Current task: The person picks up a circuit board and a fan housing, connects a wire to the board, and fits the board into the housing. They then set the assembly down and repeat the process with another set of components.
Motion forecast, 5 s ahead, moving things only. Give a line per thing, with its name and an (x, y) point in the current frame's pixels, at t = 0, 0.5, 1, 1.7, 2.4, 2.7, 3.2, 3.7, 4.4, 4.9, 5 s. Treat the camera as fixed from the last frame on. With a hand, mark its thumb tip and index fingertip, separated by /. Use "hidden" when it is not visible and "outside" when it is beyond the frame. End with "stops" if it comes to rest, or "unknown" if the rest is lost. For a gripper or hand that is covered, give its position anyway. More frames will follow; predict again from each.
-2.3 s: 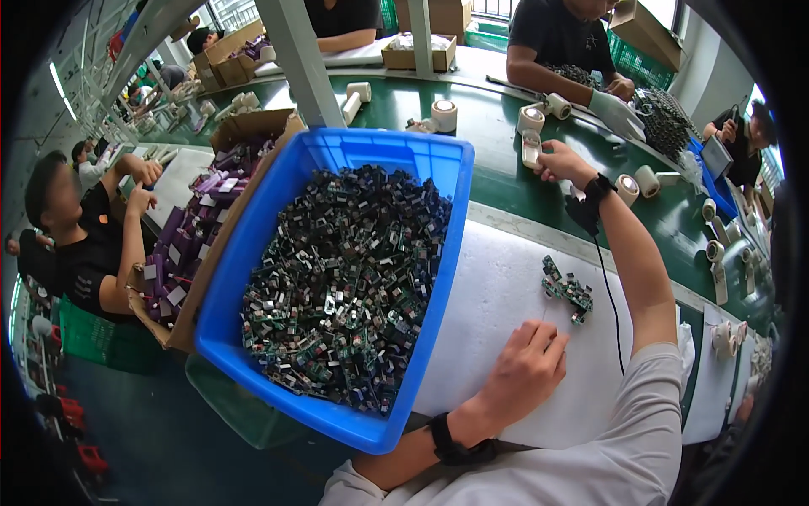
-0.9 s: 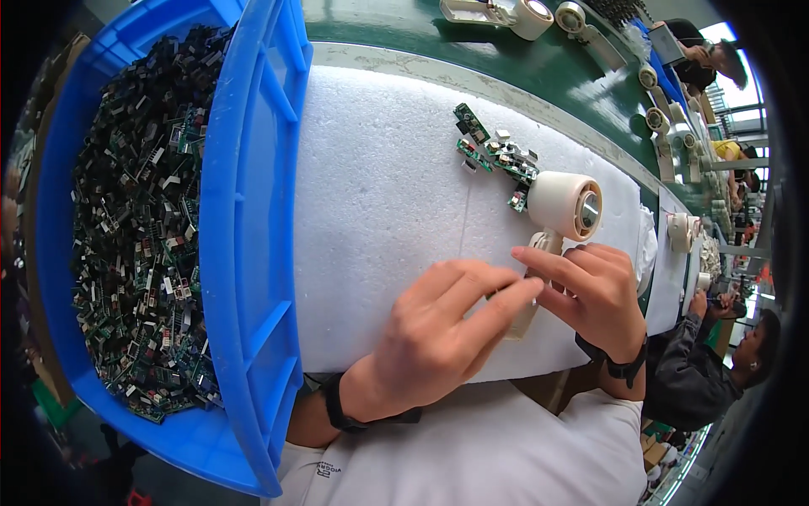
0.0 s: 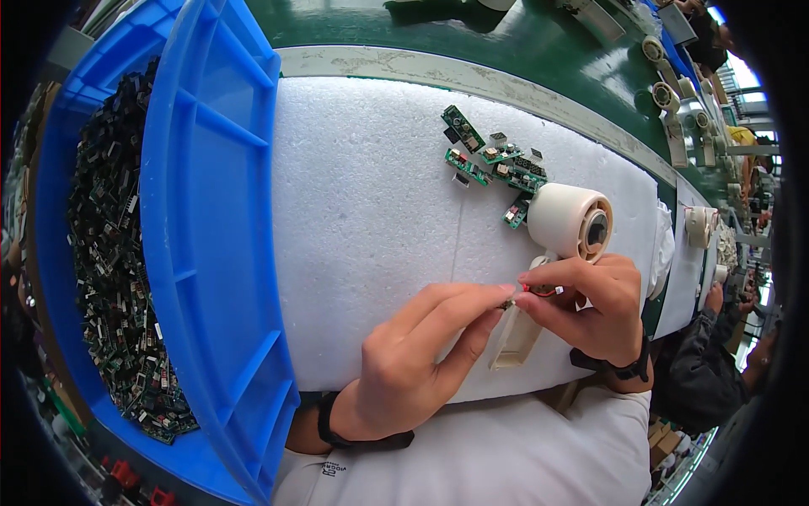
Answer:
white fan housing: (551, 253) (575, 254) (618, 256) (614, 284) (612, 282) (618, 285) (607, 290) (616, 293) (621, 300) (647, 303) (651, 303)
small green circuit board: (508, 302) (560, 278) (614, 282) (594, 329) (601, 318) (608, 313) (607, 321) (610, 325) (615, 339) (643, 339) (644, 338)
left hand: (493, 326)/(513, 299) (479, 304)/(491, 267) (498, 308)/(510, 273) (487, 346)/(520, 318) (486, 336)/(518, 307) (485, 330)/(511, 293) (490, 329)/(515, 301) (490, 330)/(519, 298) (489, 335)/(517, 304) (495, 338)/(531, 317) (496, 339)/(528, 321)
right hand: (525, 301)/(528, 282) (534, 298)/(525, 289) (538, 301)/(539, 291) (532, 336)/(542, 323) (531, 328)/(537, 315) (556, 337)/(544, 324) (550, 342)/(535, 336) (543, 344)/(542, 341) (535, 321)/(541, 317) (536, 330)/(542, 321) (538, 336)/(542, 319)

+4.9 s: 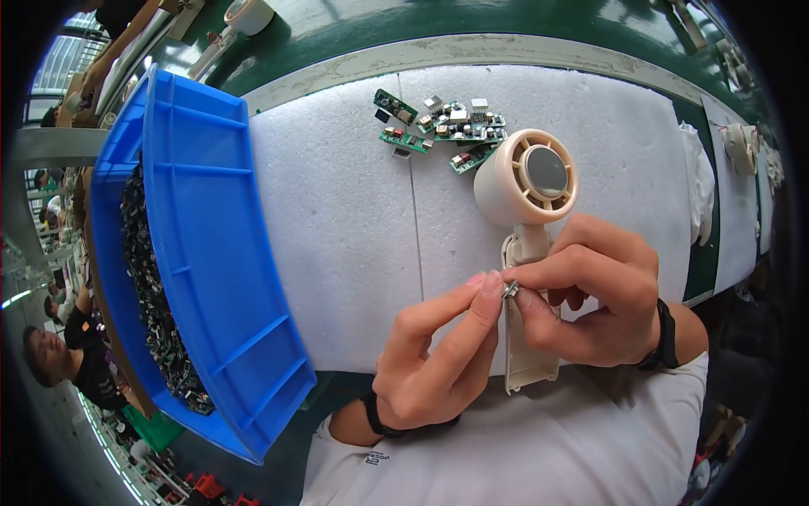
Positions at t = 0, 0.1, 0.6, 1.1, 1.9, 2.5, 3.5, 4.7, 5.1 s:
white fan housing: (530, 234) (539, 233) (552, 230) (481, 257) outside (256, 3) stops
white fan housing: hidden hidden hidden hidden outside outside outside (556, 212) (543, 211)
small green circuit board: (509, 290) (523, 289) (532, 275) (362, 344) outside (212, 9) (212, 9) hidden hidden
left hand: (484, 307)/(499, 278) (486, 308)/(497, 283) (484, 292)/(493, 260) (486, 292)/(497, 242) (517, 313)/(531, 289) (521, 320)/(536, 300) (471, 244)/(462, 193) (473, 303)/(490, 284) (477, 301)/(504, 282)
right hand: (522, 294)/(519, 282) (527, 301)/(516, 279) (526, 291)/(520, 271) (522, 230)/(531, 121) outside (446, 204)/(391, 176) outside (558, 269)/(564, 255) (546, 268)/(529, 250)

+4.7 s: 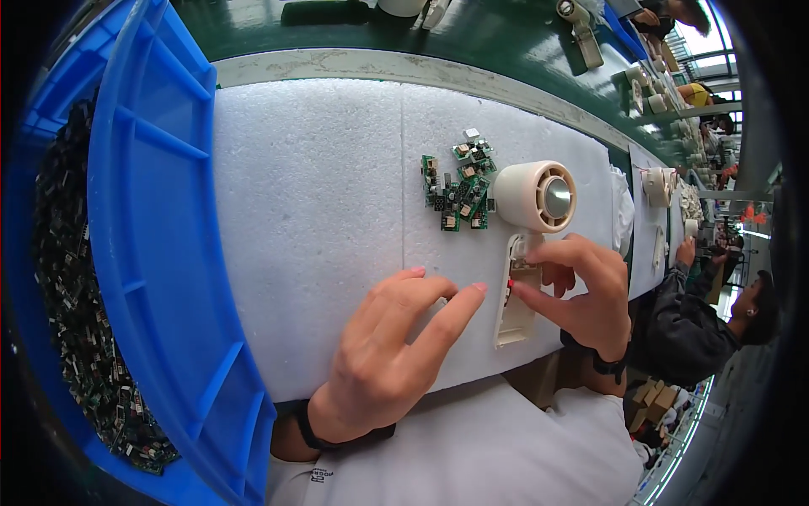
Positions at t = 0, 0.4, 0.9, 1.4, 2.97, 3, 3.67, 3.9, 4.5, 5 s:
white fan housing: (528, 234) (525, 233) (527, 222) (528, 222) (530, 260) (530, 262) (521, 255) stops
small green circuit board: hidden (462, 303) (452, 303) (481, 290) (501, 312) (502, 313) (494, 299) (493, 298) (488, 297) (496, 300)
left hand: (444, 317)/(471, 297) (448, 314)/(484, 295) (449, 320)/(452, 292) (458, 311)/(475, 273) (463, 334)/(497, 294) (464, 337)/(497, 296) (466, 321)/(496, 285) (464, 316)/(490, 279) (458, 315)/(479, 285) (457, 315)/(493, 291)
right hand: (514, 283)/(523, 271) (507, 282)/(498, 266) (498, 259)/(494, 245) (504, 267)/(497, 256) (510, 311)/(514, 295) (510, 313)/(514, 297) (495, 302)/(501, 288) (501, 298)/(505, 283) (508, 318)/(510, 302) (507, 304)/(514, 293)

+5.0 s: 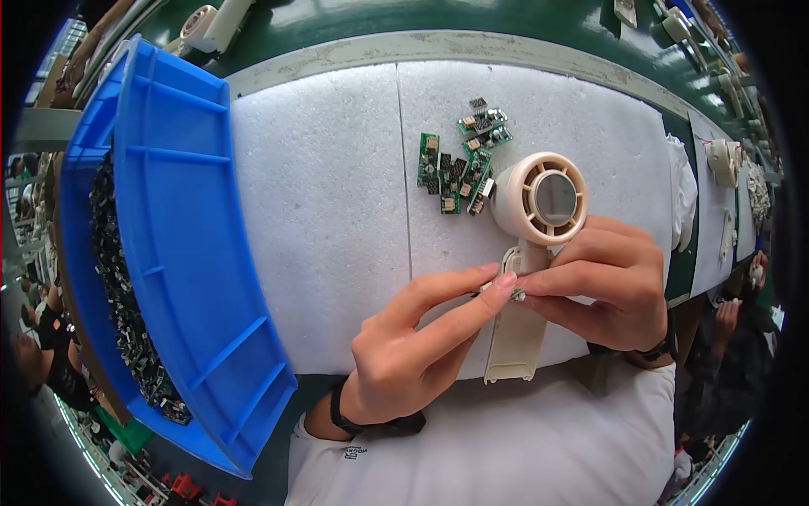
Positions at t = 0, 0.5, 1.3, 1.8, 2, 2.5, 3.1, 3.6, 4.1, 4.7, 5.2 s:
white fan housing: (532, 247) (526, 242) (513, 242) (509, 242) (509, 239) (512, 240) (540, 233) (560, 224) (538, 252) outside outside
small green circuit board: (516, 293) (509, 284) (485, 284) (487, 283) (487, 283) (491, 279) (518, 268) (539, 264) (512, 295) outside outside
left hand: (476, 305)/(507, 283) (482, 307)/(513, 285) (468, 305)/(498, 284) (468, 305)/(501, 282) (469, 302)/(500, 282) (476, 302)/(505, 279) (485, 290)/(509, 253) (513, 296)/(529, 249) (518, 261)/(488, 195) (504, 254)/(485, 196) (497, 258)/(479, 200)
right hand: (532, 298)/(535, 287) (537, 298)/(538, 288) (527, 302)/(526, 294) (528, 294)/(525, 286) (528, 297)/(523, 290) (527, 300)/(523, 289) (544, 288)/(543, 268) (544, 286)/(547, 262) (572, 253)/(530, 166) outside outside

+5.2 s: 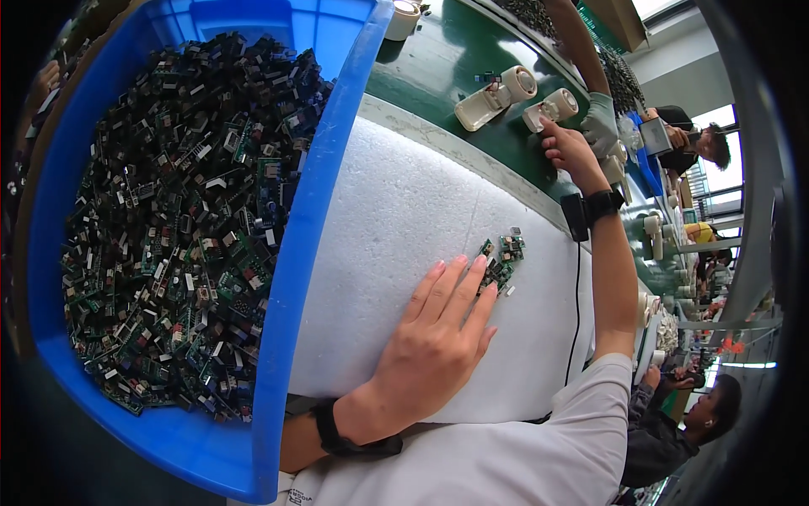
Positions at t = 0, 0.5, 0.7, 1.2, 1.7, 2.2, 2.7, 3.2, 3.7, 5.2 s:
white fan housing: (551, 110) (586, 186) (582, 284) (536, 331) (536, 331) (534, 323) stops
small green circuit board: hidden (474, 284) (490, 293) (489, 310) (489, 307) (517, 323) (513, 314) (522, 334) (531, 331) (530, 330)
left hand: (488, 332)/(492, 289) (475, 333)/(483, 304) (465, 337)/(478, 316) (465, 339)/(487, 307) (473, 335)/(489, 307) (472, 340)/(490, 313) (480, 346)/(503, 324) (482, 356)/(501, 324) (480, 349)/(516, 329) (498, 353)/(520, 319)
right hand: (544, 124)/(542, 137) (603, 227)/(590, 223) (587, 344)/(575, 324) (514, 374)/(527, 360) (510, 365)/(511, 346) (508, 348)/(512, 336) (514, 349)/(511, 339) (517, 353)/(517, 336) (519, 352)/(519, 332) (541, 345)/(535, 332)

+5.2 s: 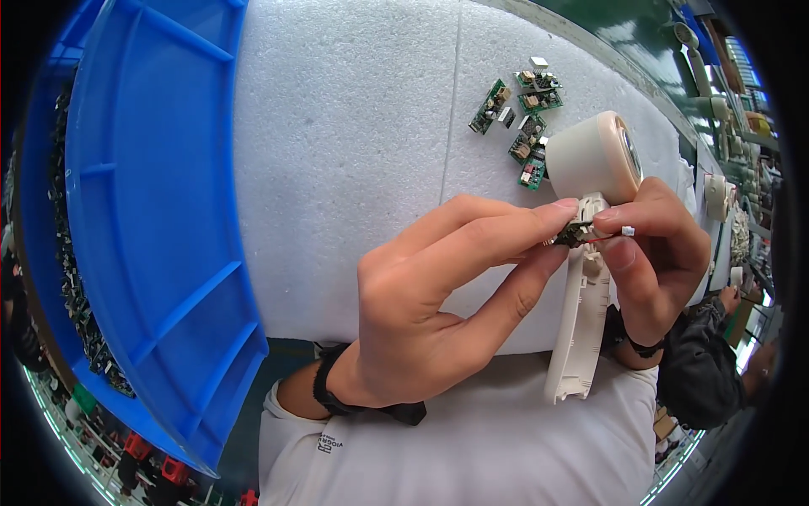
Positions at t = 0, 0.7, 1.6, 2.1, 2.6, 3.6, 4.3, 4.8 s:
white fan housing: (590, 213) (587, 214) (596, 206) (606, 256) outside outside stops
white fan housing: hidden hidden hidden hidden hidden (655, 9) (670, 85) (596, 226)
small green circuit board: (573, 234) (591, 241) (645, 239) hidden hidden outside outside hidden
small green circuit board: (533, 171) (533, 171) (533, 171) (533, 171) (537, 170) (543, 169) (558, 187) hidden
left hand: (538, 261)/(566, 204) (530, 251)/(572, 218) (545, 262)/(572, 228) (549, 283)/(576, 248) (536, 236)/(547, 182) (538, 246)/(542, 202) (536, 254)/(542, 217) (537, 250)/(558, 206)
right hand: (606, 246)/(596, 224) (590, 249)/(595, 227) (574, 251)/(587, 227) (581, 239)/(586, 144) outside (659, 38)/(674, 41) (690, 168)/(702, 137) (607, 267)/(615, 224)

